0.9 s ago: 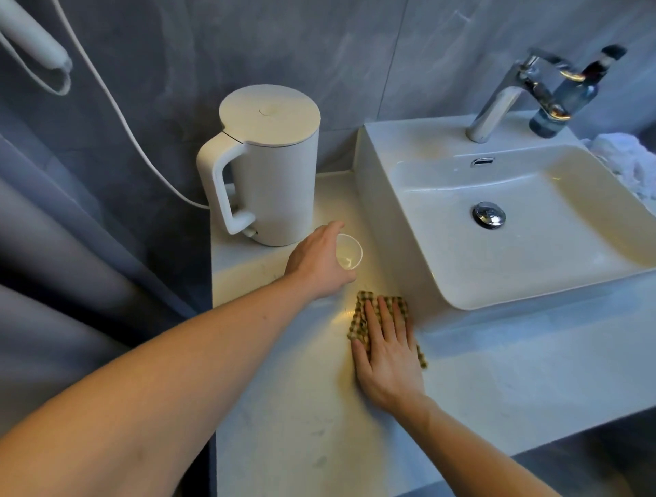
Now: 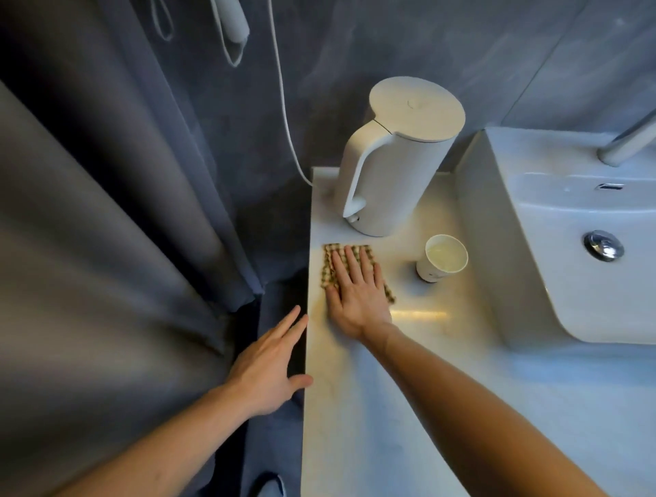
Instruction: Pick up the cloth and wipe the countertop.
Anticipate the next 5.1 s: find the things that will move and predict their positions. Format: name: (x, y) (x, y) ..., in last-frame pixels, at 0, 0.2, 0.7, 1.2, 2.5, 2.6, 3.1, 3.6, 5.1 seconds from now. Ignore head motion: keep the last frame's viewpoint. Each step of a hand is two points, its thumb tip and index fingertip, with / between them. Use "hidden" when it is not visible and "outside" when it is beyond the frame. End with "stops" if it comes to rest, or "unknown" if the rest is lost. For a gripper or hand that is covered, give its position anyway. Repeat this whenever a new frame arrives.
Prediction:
yellow checkered cloth: (354, 272) (360, 325) (333, 256) (349, 418) (386, 292) (386, 278) (453, 345) (475, 323) (411, 451)
left hand: (316, 373)/(307, 308) (316, 375)/(308, 304) (312, 376)/(307, 306) (291, 413)/(301, 364) (409, 321)/(403, 272) (415, 303)/(398, 258) (473, 380)/(476, 331) (438, 371)/(445, 324) (302, 441)/(315, 381)
right hand: (330, 283)/(339, 251) (336, 346)/(342, 305) (311, 264)/(321, 235) (323, 449)/(327, 393) (448, 421)/(451, 379) (447, 420)/(452, 380) (514, 441)/(511, 406) (482, 387)/(488, 346) (394, 472)/(396, 419)

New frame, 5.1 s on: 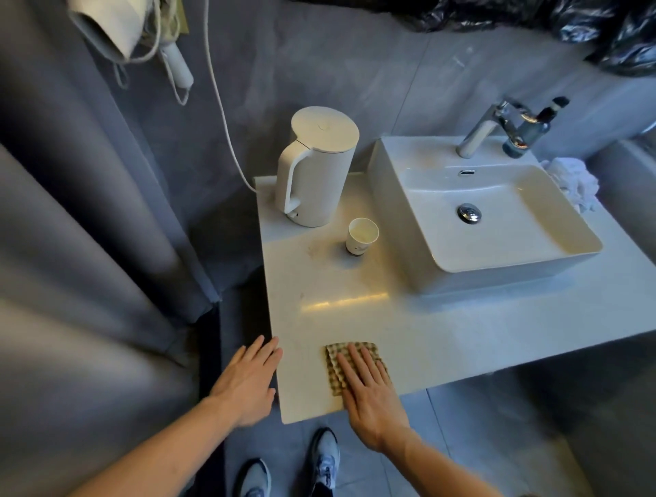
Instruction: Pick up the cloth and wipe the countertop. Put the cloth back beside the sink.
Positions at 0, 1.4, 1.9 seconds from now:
yellow checkered cloth: (355, 367) (465, 197) (440, 140)
left hand: (277, 381)/(281, 338) (442, 188)/(439, 189) (415, 136)/(416, 136)
right hand: (346, 386)/(343, 352) (469, 175)/(464, 174) (453, 134)/(451, 131)

